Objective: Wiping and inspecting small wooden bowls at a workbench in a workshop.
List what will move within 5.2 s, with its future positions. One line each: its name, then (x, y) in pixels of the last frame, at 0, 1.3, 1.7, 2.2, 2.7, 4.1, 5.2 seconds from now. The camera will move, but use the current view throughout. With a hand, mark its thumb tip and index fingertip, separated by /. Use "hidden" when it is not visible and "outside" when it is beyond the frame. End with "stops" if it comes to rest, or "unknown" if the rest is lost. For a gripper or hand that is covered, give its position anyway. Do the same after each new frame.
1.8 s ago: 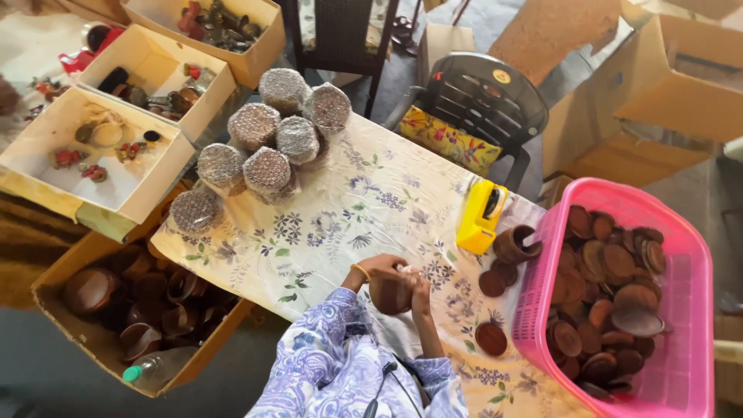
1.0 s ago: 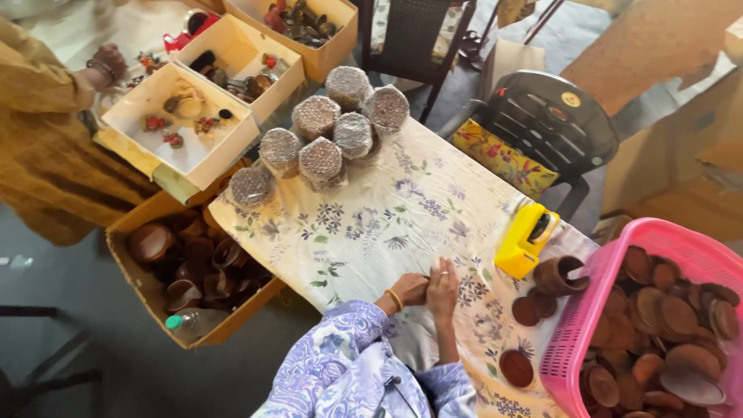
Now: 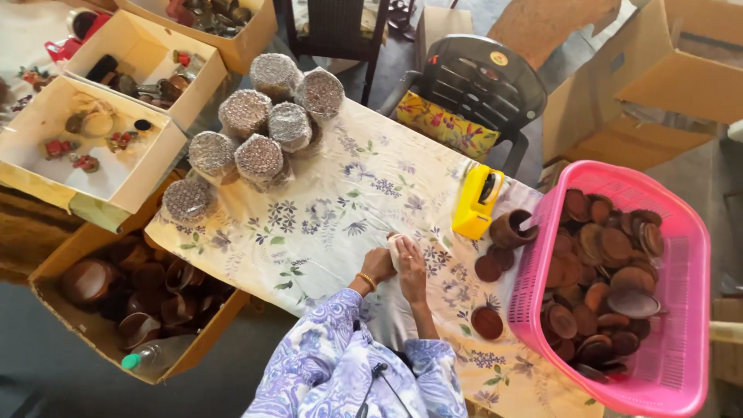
small brown wooden bowl: (394, 255) (405, 254) (408, 270) (402, 267) (391, 267) (402, 262) (396, 271)
small white wiping cloth: (396, 250) (413, 248) (410, 247) (405, 245) (401, 244) hidden (410, 245)
left hand: (398, 261)/(392, 263) (406, 269)/(399, 272) (402, 281)/(411, 271) (413, 267)/(412, 267) (394, 282)/(392, 274) (409, 271)/(411, 265) (407, 279)/(399, 264)
right hand: (402, 253)/(401, 239) (416, 256)/(419, 240) (421, 250)/(419, 239) (408, 254)/(411, 237) (409, 244)/(399, 243) (402, 249)/(401, 242) (418, 242)/(409, 240)

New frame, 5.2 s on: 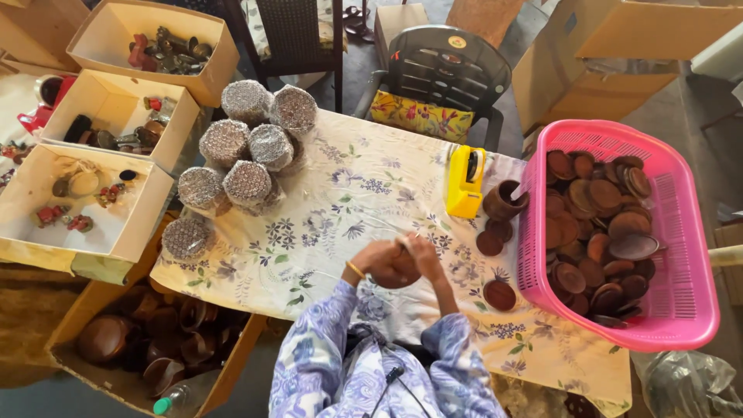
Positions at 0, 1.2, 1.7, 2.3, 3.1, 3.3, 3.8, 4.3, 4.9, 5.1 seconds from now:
small brown wooden bowl: (395, 269) (396, 265) (399, 276) (403, 235) (397, 245) (397, 251) (400, 246) (396, 254) (402, 247) (401, 257)
small white wiping cloth: (404, 242) hidden (419, 248) (432, 238) (411, 227) (413, 230) (412, 239) hidden hidden hidden
left hand: (406, 275)/(396, 261) (394, 254)/(398, 243) (397, 268)/(400, 254) (382, 225)/(396, 222) (394, 217)/(393, 232) (398, 221)/(396, 235) (406, 224)/(403, 237) (401, 227)/(401, 236) (385, 217)/(393, 231) (398, 227)/(394, 240)
right hand: (410, 237)/(402, 237) (436, 249)/(415, 246) (434, 250)/(414, 248) (439, 236)/(432, 226) (421, 230)/(418, 217) (427, 231)/(409, 225) (416, 233)/(411, 235) (418, 236)/(413, 243) (431, 242)/(416, 233) (433, 245)/(418, 236)

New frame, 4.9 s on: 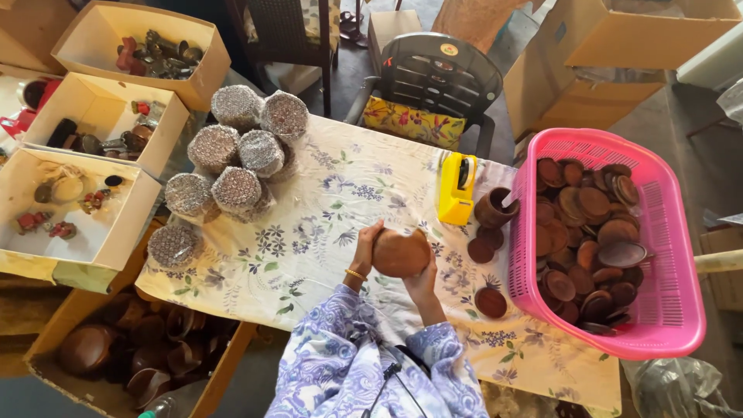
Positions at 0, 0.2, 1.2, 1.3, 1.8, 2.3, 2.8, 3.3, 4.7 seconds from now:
small brown wooden bowl: (401, 252) (400, 262) (391, 249) (387, 258) (388, 267) (396, 268) (390, 268) (393, 260) (395, 273)
small white wiping cloth: hidden hidden (397, 237) (397, 242) (405, 245) (420, 249) (403, 251) hidden hidden
left hand: (384, 222)/(392, 236) (396, 232)/(393, 245) (394, 230)/(391, 242) (392, 231)/(389, 241) (398, 236)/(395, 244) (393, 235)/(389, 248) (399, 236)/(395, 245) (386, 223)/(382, 240) (399, 278)/(383, 266)
right hand: (429, 246)/(414, 238) (432, 249)/(417, 241) (405, 247)/(404, 230) (408, 245)/(405, 232) (417, 246)/(409, 236) (429, 246)/(408, 245) (413, 243)/(406, 242) (426, 247)/(412, 241) (427, 251)/(408, 247)

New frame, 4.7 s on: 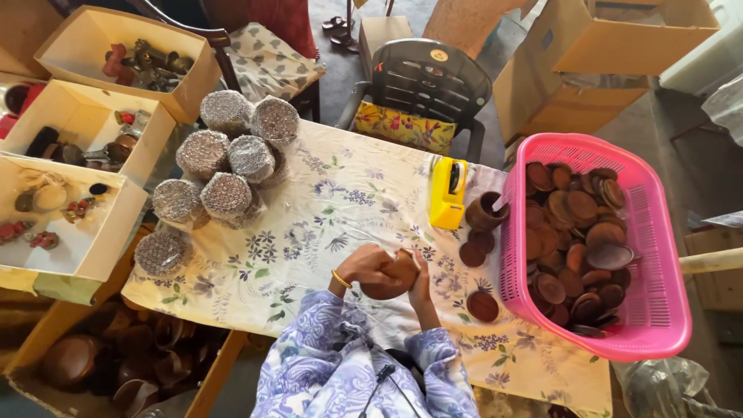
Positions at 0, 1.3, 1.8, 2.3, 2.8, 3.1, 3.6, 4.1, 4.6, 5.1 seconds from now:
small brown wooden bowl: (389, 275) (380, 267) (385, 267) (389, 250) (380, 260) (381, 249) (385, 250) (379, 252) (382, 246) (379, 240)
small white wiping cloth: hidden hidden (400, 247) (378, 239) (389, 240) (395, 241) (406, 243) (399, 243) (393, 243) (385, 244)
left hand: (393, 281)/(378, 269) (390, 240)/(396, 242) (393, 241)/(399, 241) (387, 236)/(396, 238) (377, 236)/(387, 237) (371, 225)/(394, 227) (359, 223)/(387, 232) (361, 228)/(386, 227) (371, 226)/(389, 224) (372, 222)/(380, 243)
right hand: (421, 252)/(402, 249) (395, 253)/(400, 236) (401, 251)/(407, 234) (386, 260)/(394, 239) (379, 259)/(384, 236) (389, 250)/(394, 231) (405, 247)/(411, 230) (388, 243)/(394, 219) (391, 246)/(395, 222) (389, 253)/(390, 230)

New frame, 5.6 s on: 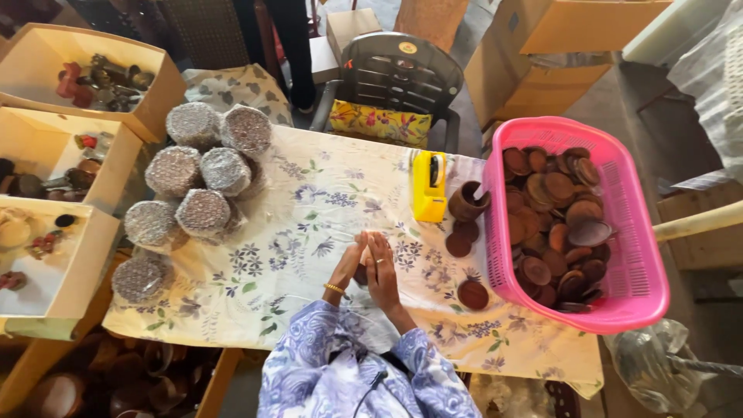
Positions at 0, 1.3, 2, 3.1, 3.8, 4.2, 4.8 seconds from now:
small brown wooden bowl: (365, 265) (368, 279) (339, 248) (353, 242) (368, 248) (373, 264) (370, 265)
small white wiping cloth: hidden (383, 263) (350, 252) (365, 239) (355, 240) (386, 233) hidden
left hand: (364, 233)/(377, 245) (364, 269)/(375, 264) (323, 243)/(342, 240) (324, 229)/(352, 225) (335, 237)/(361, 233) (360, 243)/(367, 255) (377, 270)/(372, 264)
right hand: (370, 259)/(371, 236) (383, 273)/(384, 255) (350, 266)/(350, 245) (365, 246)/(365, 227) (354, 262)/(354, 241) (385, 237)/(376, 231) (384, 244)/(370, 238)

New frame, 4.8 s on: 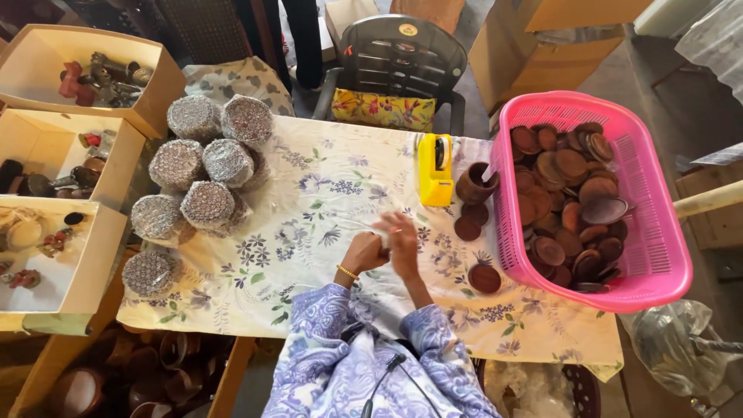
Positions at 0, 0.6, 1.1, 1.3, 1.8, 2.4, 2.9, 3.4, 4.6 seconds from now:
left hand: (388, 253)/(383, 248) (382, 270)/(374, 264) (389, 257)/(374, 251) (390, 254)/(385, 236) (394, 258)/(376, 236) (378, 270)/(375, 249) (378, 251)/(368, 238) (378, 270)/(382, 235) (389, 255)/(376, 216)
right hand: (394, 225)/(380, 220) (395, 232)/(387, 241) (420, 233)/(402, 227) (422, 236)/(404, 228) (424, 230)/(410, 223) (389, 245)/(391, 259) (381, 242)/(381, 234) (416, 229)/(403, 240) (423, 232)/(405, 233)

